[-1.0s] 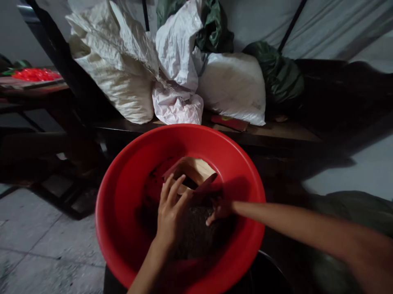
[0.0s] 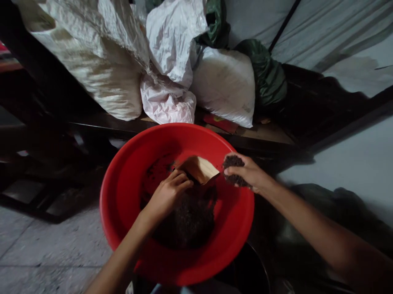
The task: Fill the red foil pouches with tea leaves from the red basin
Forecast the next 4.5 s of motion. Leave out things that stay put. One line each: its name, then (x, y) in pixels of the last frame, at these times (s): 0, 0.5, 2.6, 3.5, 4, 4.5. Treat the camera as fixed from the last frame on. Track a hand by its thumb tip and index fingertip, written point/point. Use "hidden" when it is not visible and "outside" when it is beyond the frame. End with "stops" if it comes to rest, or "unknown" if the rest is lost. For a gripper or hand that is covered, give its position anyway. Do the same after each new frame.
red foil pouch: (198, 181) (192, 179) (185, 165) (177, 161) (177, 165) (184, 160)
left hand: (188, 183)/(195, 185) (191, 174)/(193, 174) (181, 192)/(181, 192) (165, 178)/(161, 177) (168, 168)/(165, 169) (170, 166)/(174, 165)
right hand: (225, 168)/(225, 160) (190, 162)/(184, 159) (189, 193)/(188, 192) (190, 170)/(189, 175) (186, 161)/(186, 163) (193, 165)/(192, 167)

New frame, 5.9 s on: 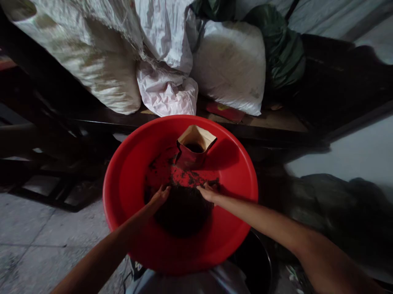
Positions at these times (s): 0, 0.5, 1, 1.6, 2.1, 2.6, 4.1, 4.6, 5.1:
right hand: (197, 186)/(203, 186) (198, 193)/(201, 189) (188, 199)/(190, 198) (185, 179)/(184, 177) (208, 116)/(204, 117) (211, 114)/(203, 115) (186, 202)/(185, 193) unknown

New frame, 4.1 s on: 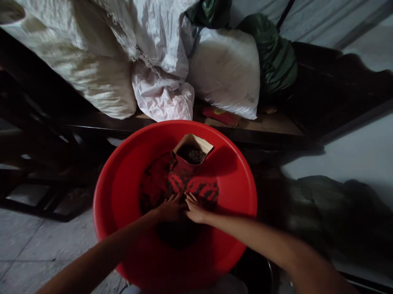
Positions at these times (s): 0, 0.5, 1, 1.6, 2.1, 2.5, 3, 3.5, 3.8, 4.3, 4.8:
red foil pouch: (191, 158) (191, 158) (191, 158) (191, 158) (191, 158) (191, 158) (191, 172) (181, 184) (184, 188) (180, 181) (187, 182)

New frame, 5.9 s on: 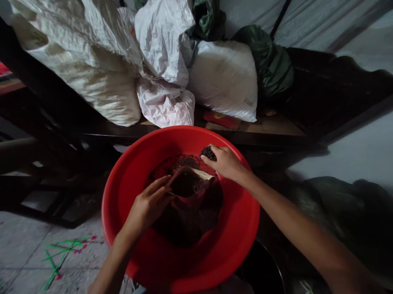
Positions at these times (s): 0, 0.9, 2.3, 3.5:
red foil pouch: (189, 192) (182, 188) (172, 212) (185, 202)
left hand: (171, 194)/(173, 190) (159, 190)/(163, 191) (160, 219)/(169, 214) (165, 216)/(174, 213)
right hand: (201, 158)/(203, 154) (205, 179)/(200, 184) (178, 213)/(178, 213) (184, 211)/(186, 214)

